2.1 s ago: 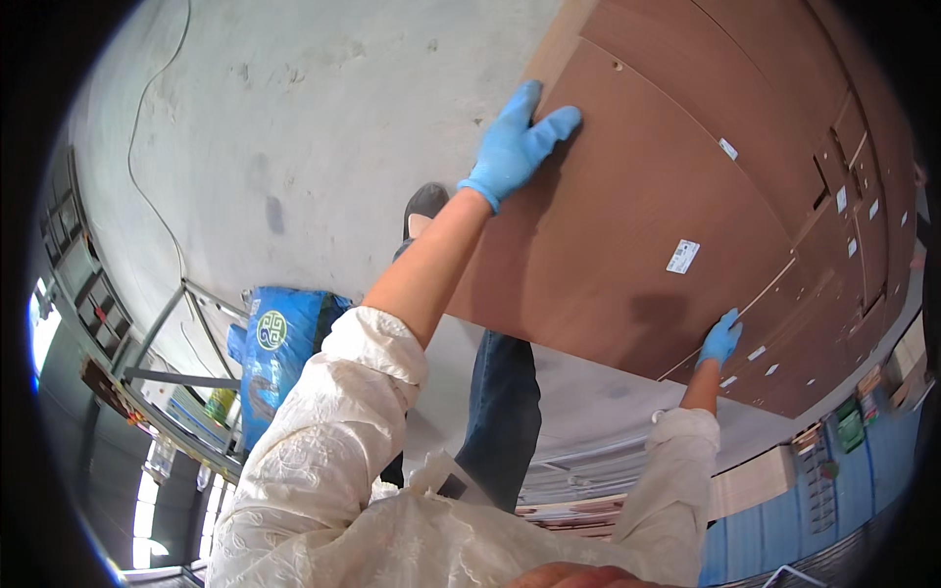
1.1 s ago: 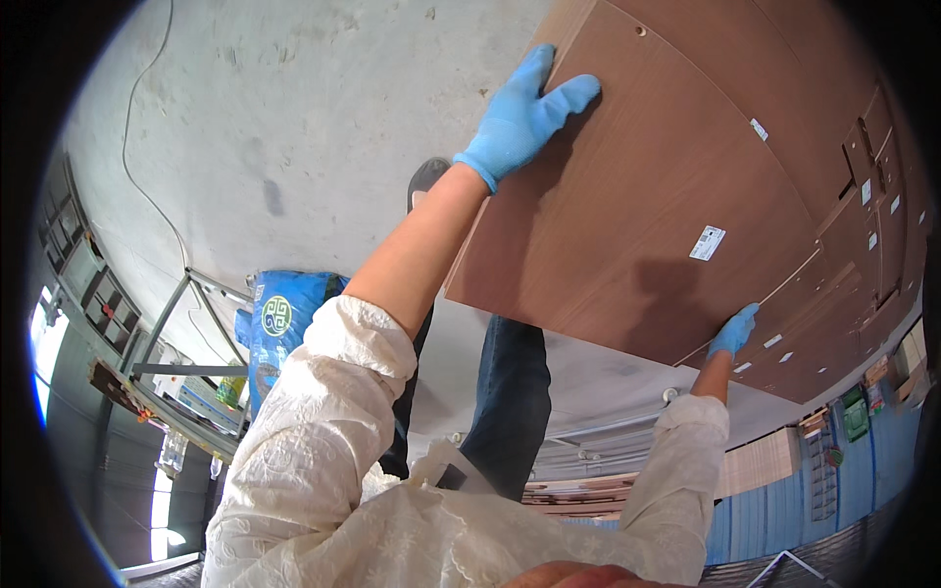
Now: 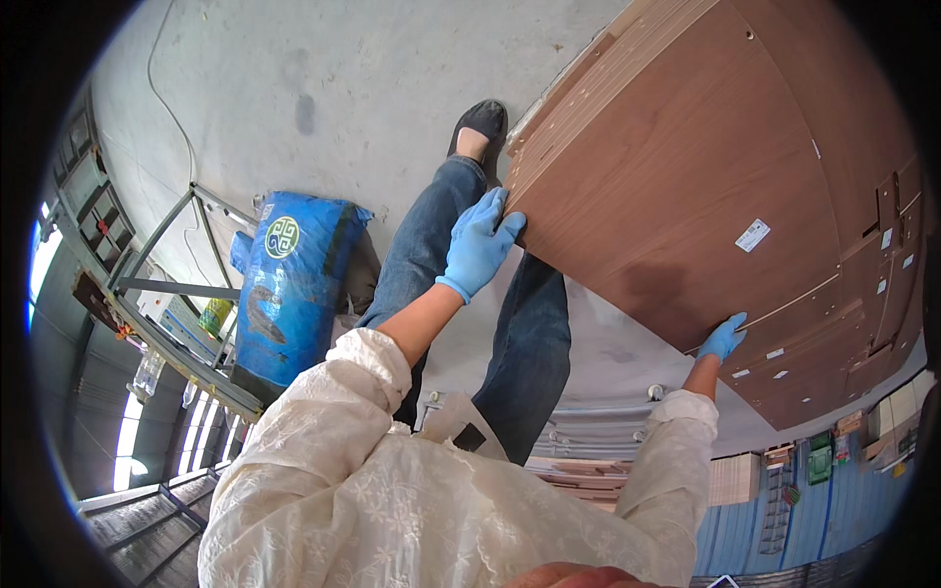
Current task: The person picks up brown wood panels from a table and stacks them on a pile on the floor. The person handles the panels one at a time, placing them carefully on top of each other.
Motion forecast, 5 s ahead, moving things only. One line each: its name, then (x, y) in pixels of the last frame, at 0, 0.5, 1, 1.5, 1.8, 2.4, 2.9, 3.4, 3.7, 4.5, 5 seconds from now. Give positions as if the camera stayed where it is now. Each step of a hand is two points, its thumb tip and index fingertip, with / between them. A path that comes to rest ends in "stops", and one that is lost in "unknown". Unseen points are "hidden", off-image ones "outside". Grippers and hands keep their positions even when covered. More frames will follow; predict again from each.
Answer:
large brown wood panel with groove: (698, 206) (702, 197) (718, 212) (726, 290) (732, 333) (733, 355) (729, 352) (730, 343) (745, 341) (634, 533) (634, 533)
left hand: (520, 218)/(503, 192) (517, 216)/(503, 193) (493, 203)/(487, 194) (470, 169)/(451, 170) (593, 233)/(625, 194) (647, 265)/(697, 251) (646, 263)/(697, 250) (642, 255)/(695, 241) (645, 273)/(697, 256) (498, 509)/(496, 492) (462, 495)/(465, 486)
right hand: (745, 311)/(745, 322) (742, 311)/(744, 323) (679, 320)/(668, 341) (653, 311)/(646, 296) (653, 306)/(644, 291) (654, 311)/(648, 295) (652, 309)/(645, 294) (652, 304)/(644, 285) (633, 322)/(630, 303) (552, 509)/(571, 484) (499, 495)/(508, 476)

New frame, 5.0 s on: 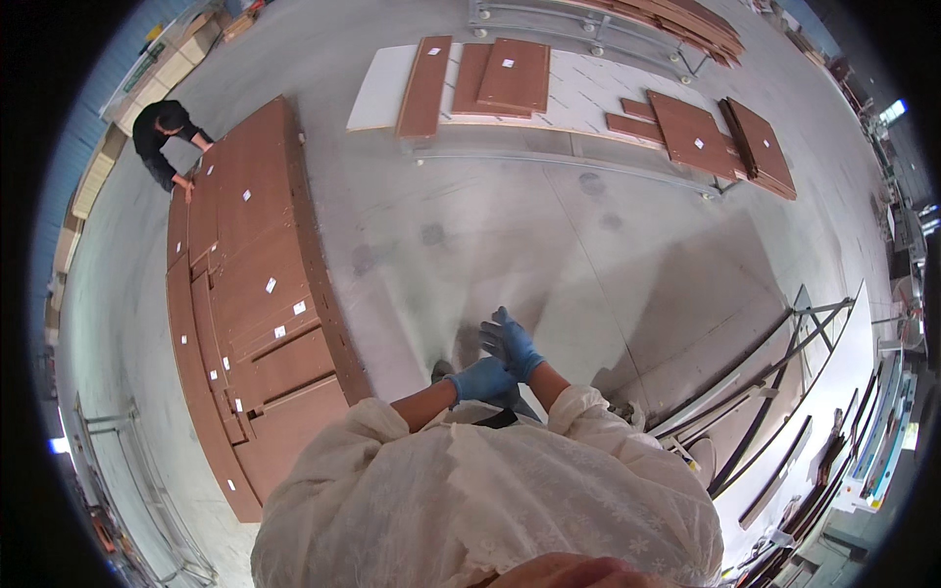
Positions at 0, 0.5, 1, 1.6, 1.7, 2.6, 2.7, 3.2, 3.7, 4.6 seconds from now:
rectangular brown wood panel: (515, 73) (515, 73) (515, 73) (515, 73) (515, 73) (510, 67) (501, 63) (479, 41) (430, 12) (412, 153)
left hand: (517, 379)/(513, 379) (491, 249)/(482, 256) (471, 171)/(463, 182) (459, 138)/(455, 145) (463, 122)/(458, 127) (468, 93)/(468, 102) (462, 92)/(468, 102) (478, 76)/(487, 84) (434, 28)/(443, 20) (351, 188)/(326, 173)
right hand: (500, 311)/(491, 315) (578, 343)/(582, 351) (558, 227)/(560, 238) (545, 123)/(554, 131) (543, 114)/(555, 122) (525, 67)/(527, 74) (508, 54)/(512, 61) (477, 32)/(486, 36) (475, 30)/(487, 26) (463, 69)/(456, 55)

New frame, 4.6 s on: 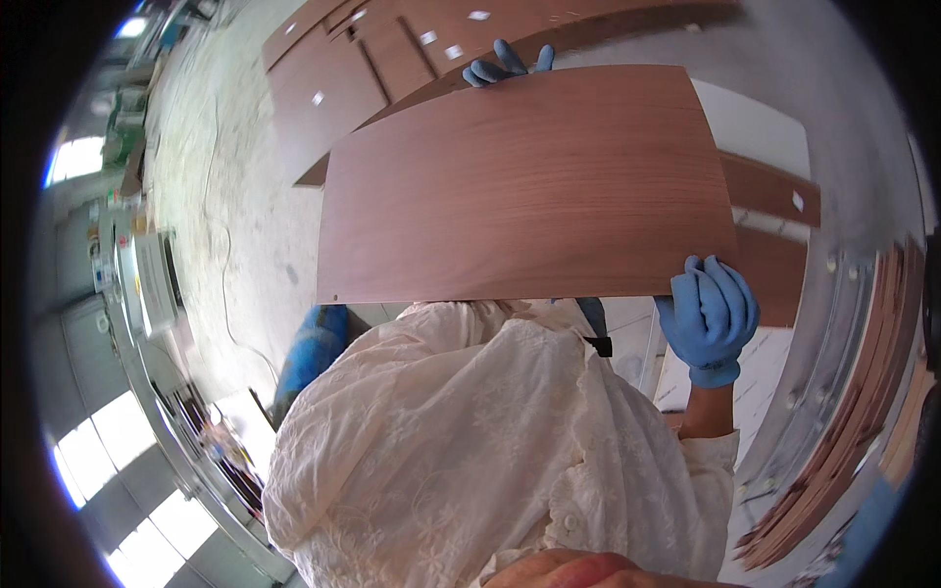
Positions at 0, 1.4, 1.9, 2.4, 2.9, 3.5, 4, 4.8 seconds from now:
rectangular brown wood panel: (522, 191) (291, 395) (281, 388) (239, 372) (225, 361) (170, 224) (186, 148) (235, 95)
left hand: (462, 115)/(464, 77) (268, 354)/(255, 342) (263, 334)/(257, 317) (252, 322)/(249, 305) (242, 329)/(240, 313) (174, 257)/(185, 244) (178, 183)/(185, 185) (209, 103)/(214, 109)
right hand: (665, 277)/(678, 273) (234, 322)/(243, 319) (242, 338)/(230, 315) (208, 406)/(198, 398) (195, 333)/(189, 330) (173, 217)/(184, 207) (194, 152)/(202, 161) (226, 130)/(230, 135)

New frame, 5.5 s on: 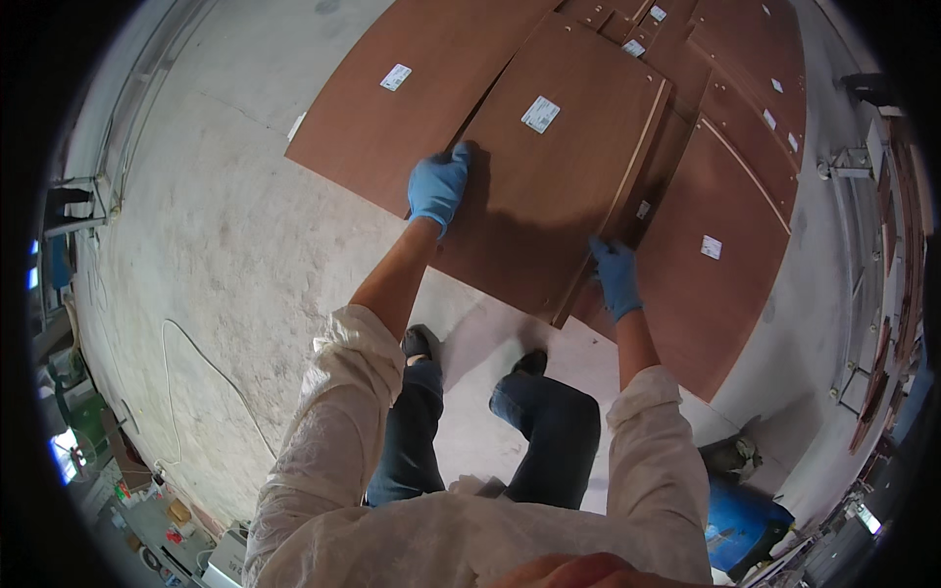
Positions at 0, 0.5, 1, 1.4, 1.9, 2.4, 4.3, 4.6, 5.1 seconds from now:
rectangular brown wood panel: (551, 162) (544, 153) (533, 164) (549, 158) (550, 159) (549, 159) (539, 159) (521, 185) (512, 184)
left hand: (465, 144)/(452, 158) (472, 146)/(460, 145) (491, 265)/(489, 219) (487, 260)/(487, 218) (483, 253)/(484, 216) (483, 253)/(482, 215) (456, 229)/(414, 199) (453, 234)/(399, 206) (491, 257)/(494, 224)
right hand: (590, 237)/(588, 250) (593, 207)/(592, 225) (599, 223)/(610, 228) (584, 184)/(624, 174) (583, 184)/(622, 171) (581, 183)/(618, 170) (581, 183)/(617, 170) (566, 183)/(605, 166) (563, 179)/(602, 167)

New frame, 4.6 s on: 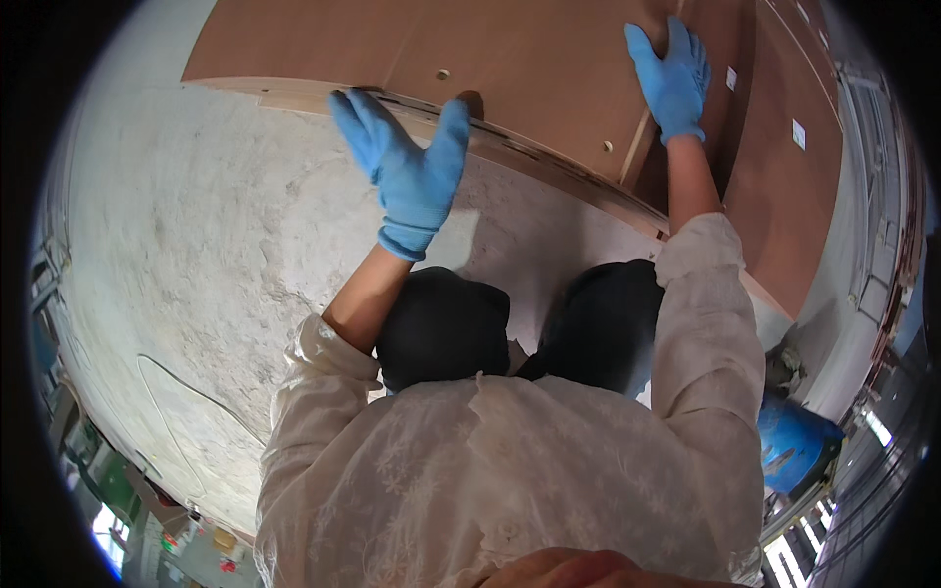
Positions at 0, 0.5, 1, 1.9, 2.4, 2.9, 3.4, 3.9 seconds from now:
rectangular brown wood panel: (544, 51) (529, 52) (511, 48) outside outside outside outside outside
left hand: (467, 112)/(359, 82) (535, 145)/(540, 85) (532, 140)/(542, 85) (541, 153)/(532, 86) (548, 153)/(536, 88) (546, 155)/(536, 88) (541, 327)/(545, 262) (495, 411)/(490, 396)
right hand: (627, 36)/(672, 19) (623, 29)/(672, 19) (618, 24)/(665, 16) (612, 29)/(661, 20) (614, 32)/(663, 20) (615, 31)/(663, 20) (640, 307)/(666, 267) (674, 411)/(679, 399)

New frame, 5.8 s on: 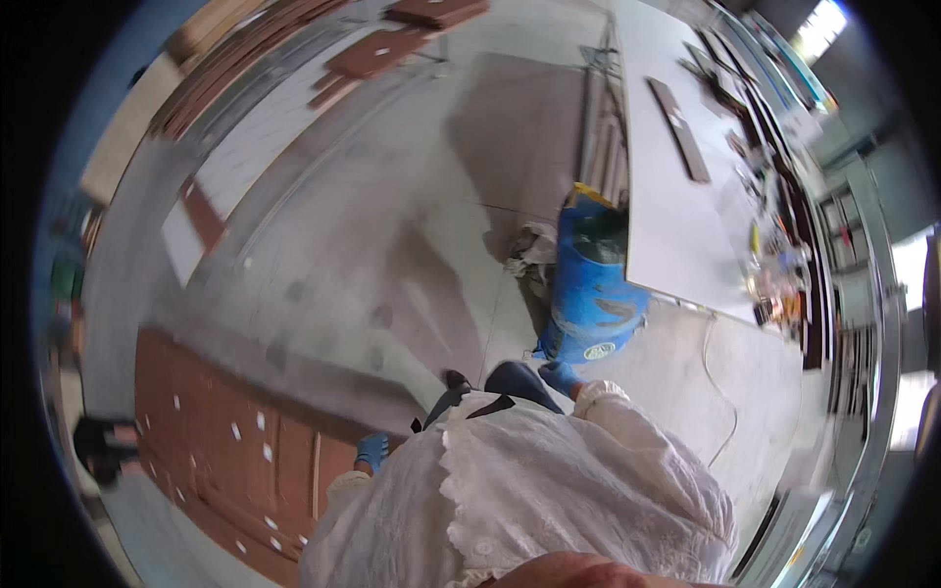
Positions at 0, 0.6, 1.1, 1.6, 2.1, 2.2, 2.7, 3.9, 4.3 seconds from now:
square brown wood panel: (375, 51) (375, 51) (375, 51) (375, 51) (374, 51) (375, 55) (348, 56) (272, 121) (272, 121)
left hand: (386, 435)/(388, 442) (366, 252)/(367, 255) (342, 195)/(342, 199) (354, 110)/(355, 115) (361, 100)/(366, 111) (360, 96)/(368, 108) (327, 92)/(337, 101) (253, 159)/(245, 163) (324, 89)/(315, 83)
right hand: (541, 374)/(543, 376) (510, 235)/(520, 245) (475, 149)/(480, 157) (451, 106)/(453, 112) (428, 46)/(437, 49) (426, 47)/(435, 53) (405, 47)/(411, 54) (344, 98)/(332, 92) (341, 97)/(333, 90)

